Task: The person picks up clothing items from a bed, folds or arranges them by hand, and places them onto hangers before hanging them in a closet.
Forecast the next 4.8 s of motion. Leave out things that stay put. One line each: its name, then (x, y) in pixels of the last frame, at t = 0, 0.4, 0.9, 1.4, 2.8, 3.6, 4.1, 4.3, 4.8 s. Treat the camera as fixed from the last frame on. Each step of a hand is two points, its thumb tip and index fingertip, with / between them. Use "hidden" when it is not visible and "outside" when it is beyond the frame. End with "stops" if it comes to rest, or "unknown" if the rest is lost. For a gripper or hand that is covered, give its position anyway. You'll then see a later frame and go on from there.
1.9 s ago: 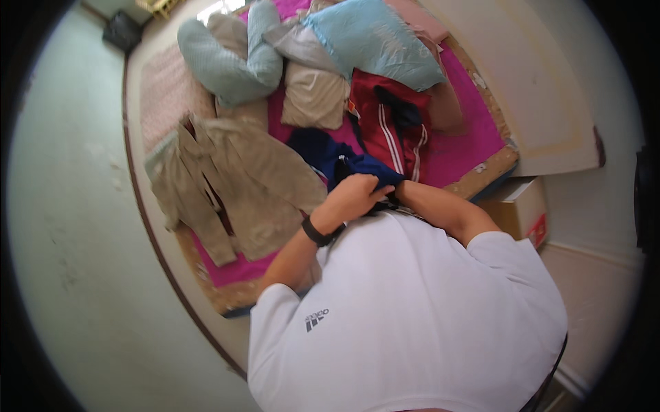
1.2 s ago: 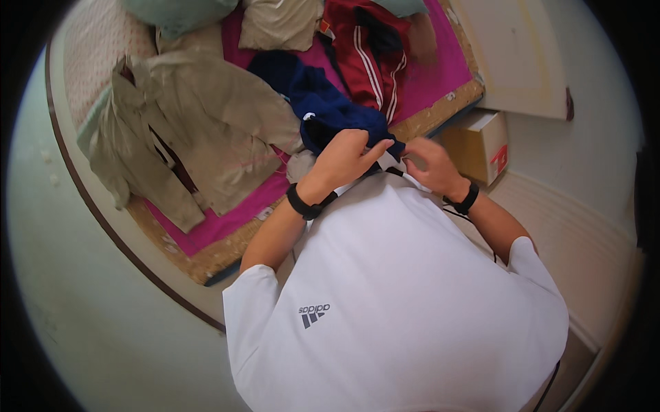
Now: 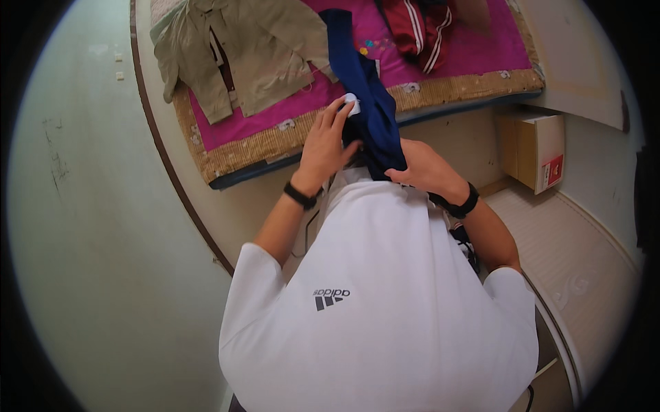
navy track pants with white stripes: (371, 108) (355, 135) (308, 153) (296, 153) (309, 128) (314, 128) (317, 124) stops
left hand: (359, 137)/(357, 119) (324, 179)/(328, 156) (300, 194)/(300, 182) (303, 189)/(314, 181) (322, 155)/(327, 137) (321, 158)/(319, 139) (321, 156)/(320, 137) (318, 157)/(318, 137) (322, 158)/(326, 139)
right hand: (391, 168)/(392, 148) (410, 173)/(404, 137) (345, 190)/(327, 174) (325, 171)/(306, 158) (328, 159)/(319, 153) (315, 190)/(308, 182) (318, 185)/(313, 176) (313, 182)/(307, 173) (323, 164)/(319, 155)

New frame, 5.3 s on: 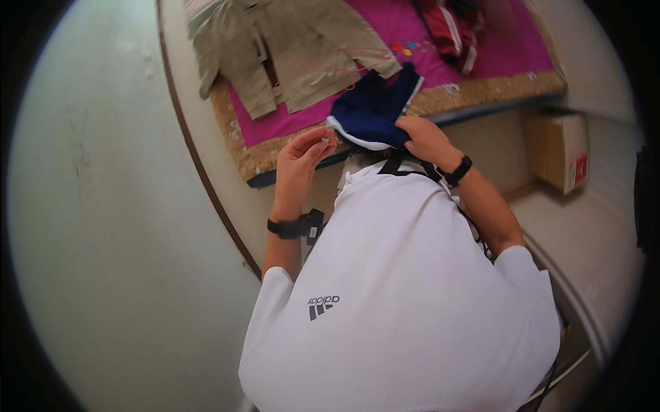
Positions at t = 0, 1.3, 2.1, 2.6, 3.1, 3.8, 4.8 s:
navy track pants with white stripes: (373, 111) (351, 127) (411, 29) outside outside (419, 24) outside
left hand: (323, 146)/(325, 129) (397, 99)/(386, 79) (308, 40)/(307, 20) outside outside (196, 86)/(181, 56) (135, 134)/(109, 139)
right hand: (407, 140)/(397, 128) (404, 95)/(389, 88) outside unknown

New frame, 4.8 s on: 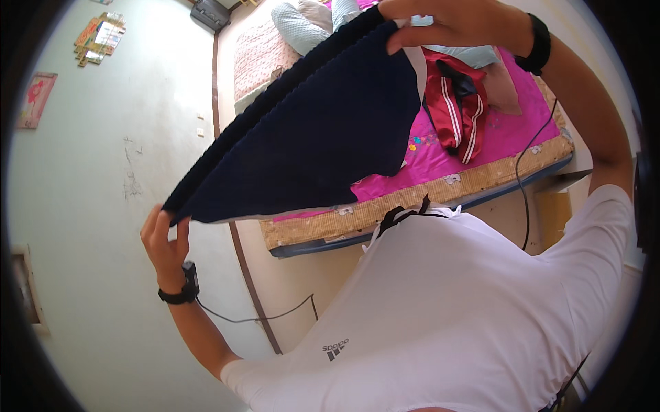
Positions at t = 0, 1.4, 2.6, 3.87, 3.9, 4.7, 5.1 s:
navy track pants with white stripes: (325, 139) (299, 202) (325, 189) (369, 134) (371, 132) (391, 129) (413, 196)
left hand: (188, 209)/(175, 208) (230, 265)/(220, 267) (293, 107)/(281, 88) (292, 20)/(288, 12) (296, 17)/(291, 10) (378, 191)/(388, 164) (415, 270)/(418, 258)
right hand: (397, 51)/(419, 22) (394, 136)/(402, 106) (266, 99)/(257, 44) outside outside (457, 153)/(444, 140) (452, 254)/(445, 246)

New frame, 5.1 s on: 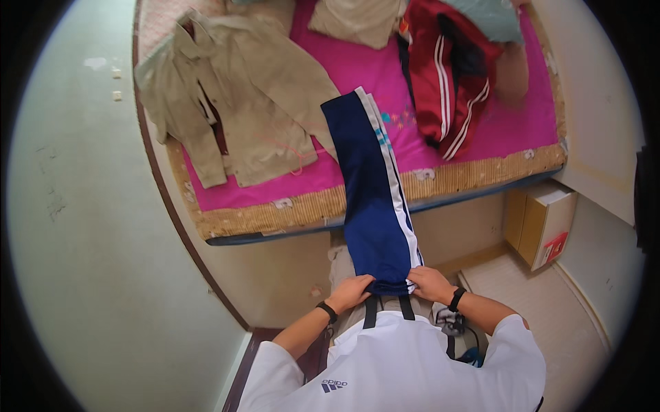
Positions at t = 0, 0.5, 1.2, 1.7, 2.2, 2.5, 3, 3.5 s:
navy track pants with white stripes: (373, 196) (366, 160) (372, 161) (368, 161) (370, 165) (368, 169) (368, 171) (357, 153)
left hand: (369, 290)/(373, 276) (341, 137)/(333, 130) (336, 191)/(338, 191) (344, 177)/(351, 173) (375, 203)/(372, 202) (380, 206)/(373, 204) (362, 201)/(357, 191) (416, 166)/(422, 160)
right hand: (413, 284)/(406, 274) (385, 134)/(390, 118) (403, 159)/(404, 160) (392, 163)/(402, 162) (393, 161)/(404, 159) (391, 159)/(402, 157) (390, 161)/(402, 159) (385, 163)/(396, 158)

